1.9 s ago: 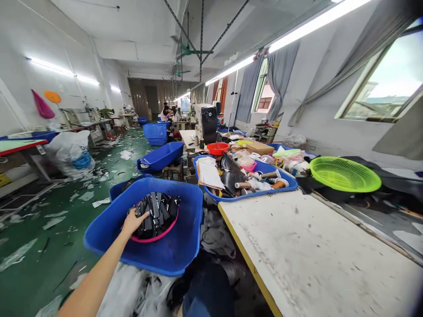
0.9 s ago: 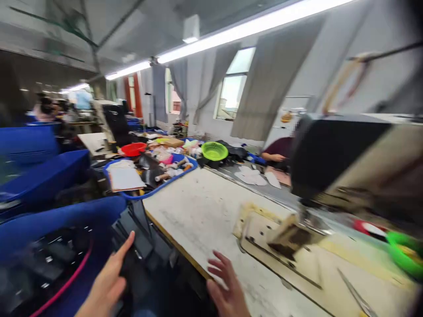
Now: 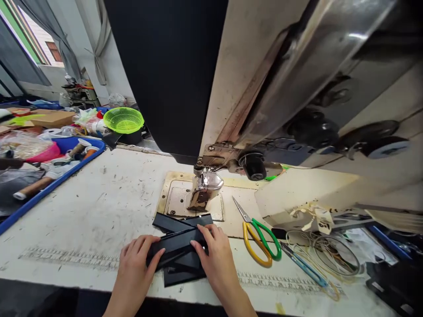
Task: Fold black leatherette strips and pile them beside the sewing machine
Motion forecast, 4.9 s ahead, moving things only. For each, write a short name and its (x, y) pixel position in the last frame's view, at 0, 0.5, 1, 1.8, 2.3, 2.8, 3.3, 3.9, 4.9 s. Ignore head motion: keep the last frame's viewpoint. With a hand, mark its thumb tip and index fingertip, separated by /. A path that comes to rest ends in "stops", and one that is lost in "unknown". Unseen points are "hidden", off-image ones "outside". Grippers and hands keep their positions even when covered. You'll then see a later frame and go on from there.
bunch of black leatherette strips: (183, 254) (179, 242) stops
black leatherette strip: (177, 242) (176, 240) (172, 243) (178, 243) (177, 242) (177, 248) (177, 247) (177, 249) (110, 230)
left hand: (162, 248)/(161, 242) (170, 242)/(166, 237) (162, 243)/(160, 240) (168, 259)/(172, 238) (167, 256)/(177, 241) (160, 259)/(176, 249) (159, 258)/(176, 248) (167, 263)/(180, 248) (158, 247)/(150, 244)
right hand: (197, 237)/(196, 227) (197, 236)/(192, 231) (191, 237)/(192, 242) (190, 252)/(181, 236) (189, 252)/(179, 237) (189, 254)/(176, 241) (187, 255)/(176, 244) (182, 264)/(173, 242) (191, 249)/(195, 251)

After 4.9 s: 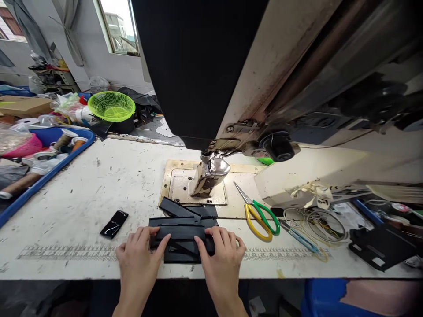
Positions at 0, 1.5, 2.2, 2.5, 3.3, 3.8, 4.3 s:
black leatherette strip: (182, 232) (181, 230) (181, 230) (182, 231) (182, 232) (164, 221) (114, 224)
left hand: (167, 235)/(158, 232) (166, 244)/(181, 231) (165, 243)/(180, 231) (165, 245)/(179, 232) (168, 246)/(183, 231) (152, 233)/(161, 223) (150, 224)/(153, 218)
right hand: (201, 233)/(204, 234) (195, 240)/(179, 228) (194, 241)/(179, 227) (193, 241)/(179, 227) (182, 247)/(175, 231) (201, 257)/(184, 248) (188, 221)/(188, 218)

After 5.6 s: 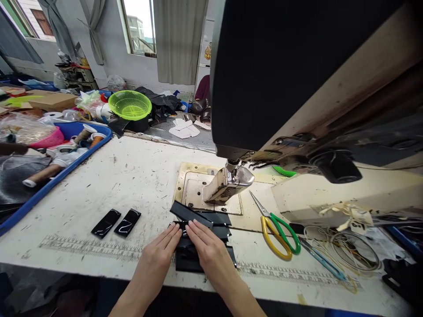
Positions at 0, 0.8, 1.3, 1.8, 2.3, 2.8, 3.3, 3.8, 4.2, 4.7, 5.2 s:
black leatherette strip: (184, 229) (184, 230) (183, 232) (183, 236) (129, 216) (133, 211) stops
left hand: (165, 243)/(184, 230) (165, 243)/(183, 229) (179, 245)/(187, 233) (174, 232)/(177, 225) (145, 234)/(139, 216) (173, 244)/(175, 240) (182, 251)/(190, 236) (177, 255)/(191, 235) (177, 254)/(190, 235) (186, 265)/(190, 240) (180, 241)/(181, 226)
right hand: (199, 238)/(183, 225) (196, 240)/(183, 227) (185, 252)/(181, 228) (208, 259)/(194, 240) (220, 250)/(218, 235) (211, 239)/(209, 240) (204, 247)/(192, 238) (203, 250)/(191, 235) (199, 249)/(188, 235) (199, 257)/(187, 238) (221, 263)/(214, 239)

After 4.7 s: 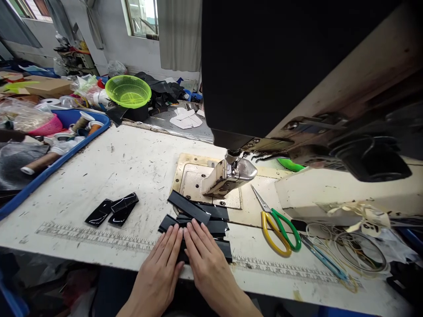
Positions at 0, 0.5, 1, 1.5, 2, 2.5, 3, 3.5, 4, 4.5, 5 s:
black leatherette strip: (183, 232) (182, 227) (114, 208) stops
black leatherette strip: hidden hidden (182, 234) (189, 242) (186, 231) stops
left hand: (180, 257)/(185, 233) (174, 234)/(176, 219) (127, 224)/(120, 203) (168, 238)/(171, 234) (171, 234)/(166, 219) (170, 246)/(187, 227) (168, 243)/(185, 230) (164, 243)/(183, 231) (164, 244)/(183, 230) (174, 245)/(183, 233) (165, 246)/(184, 239)
right hand: (193, 250)/(182, 231) (215, 258)/(209, 234) (207, 266)/(198, 252) (210, 254)/(205, 252) (204, 235)/(207, 217) (196, 239)/(189, 222) (197, 242)/(185, 227) (200, 244)/(181, 230) (201, 244)/(180, 229) (185, 259)/(180, 232) (207, 270)/(191, 253)

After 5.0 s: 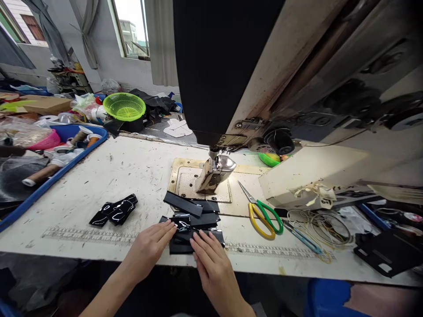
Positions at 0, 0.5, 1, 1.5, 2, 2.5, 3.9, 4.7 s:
black leatherette strip: (181, 225) (136, 189) stops
black leatherette strip: hidden (183, 230) (193, 238) (193, 237) (193, 236) (194, 238) (193, 237) (179, 231)
left hand: (165, 235)/(181, 226) (157, 225)/(162, 209) (175, 232)/(173, 231) (180, 245)/(190, 231) (180, 247)/(191, 229) (176, 253)/(194, 237) (188, 269)/(196, 238) (168, 241)/(174, 226)
right hand: (203, 254)/(188, 240) (200, 239)/(199, 229) (211, 234)/(211, 226) (206, 248)/(200, 229) (205, 248)/(198, 231) (210, 251)/(195, 235) (195, 262)/(192, 239) (221, 262)/(209, 244)

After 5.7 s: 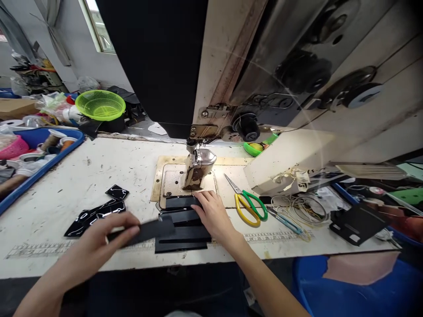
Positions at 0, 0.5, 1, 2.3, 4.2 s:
bunch of black leatherette strips: (183, 224) (182, 232) (182, 235) (184, 211) (190, 206)
black leatherette strip: (141, 232) hidden hidden (173, 284) (185, 255)
left hand: (141, 230)/(142, 226) (163, 285)/(168, 292) (168, 285)/(173, 290) (158, 284)/(165, 282) unknown
right hand: (196, 202)/(190, 196) (190, 216)/(189, 210) (187, 229)/(188, 215) (194, 220)/(187, 203) (203, 280)/(196, 258)

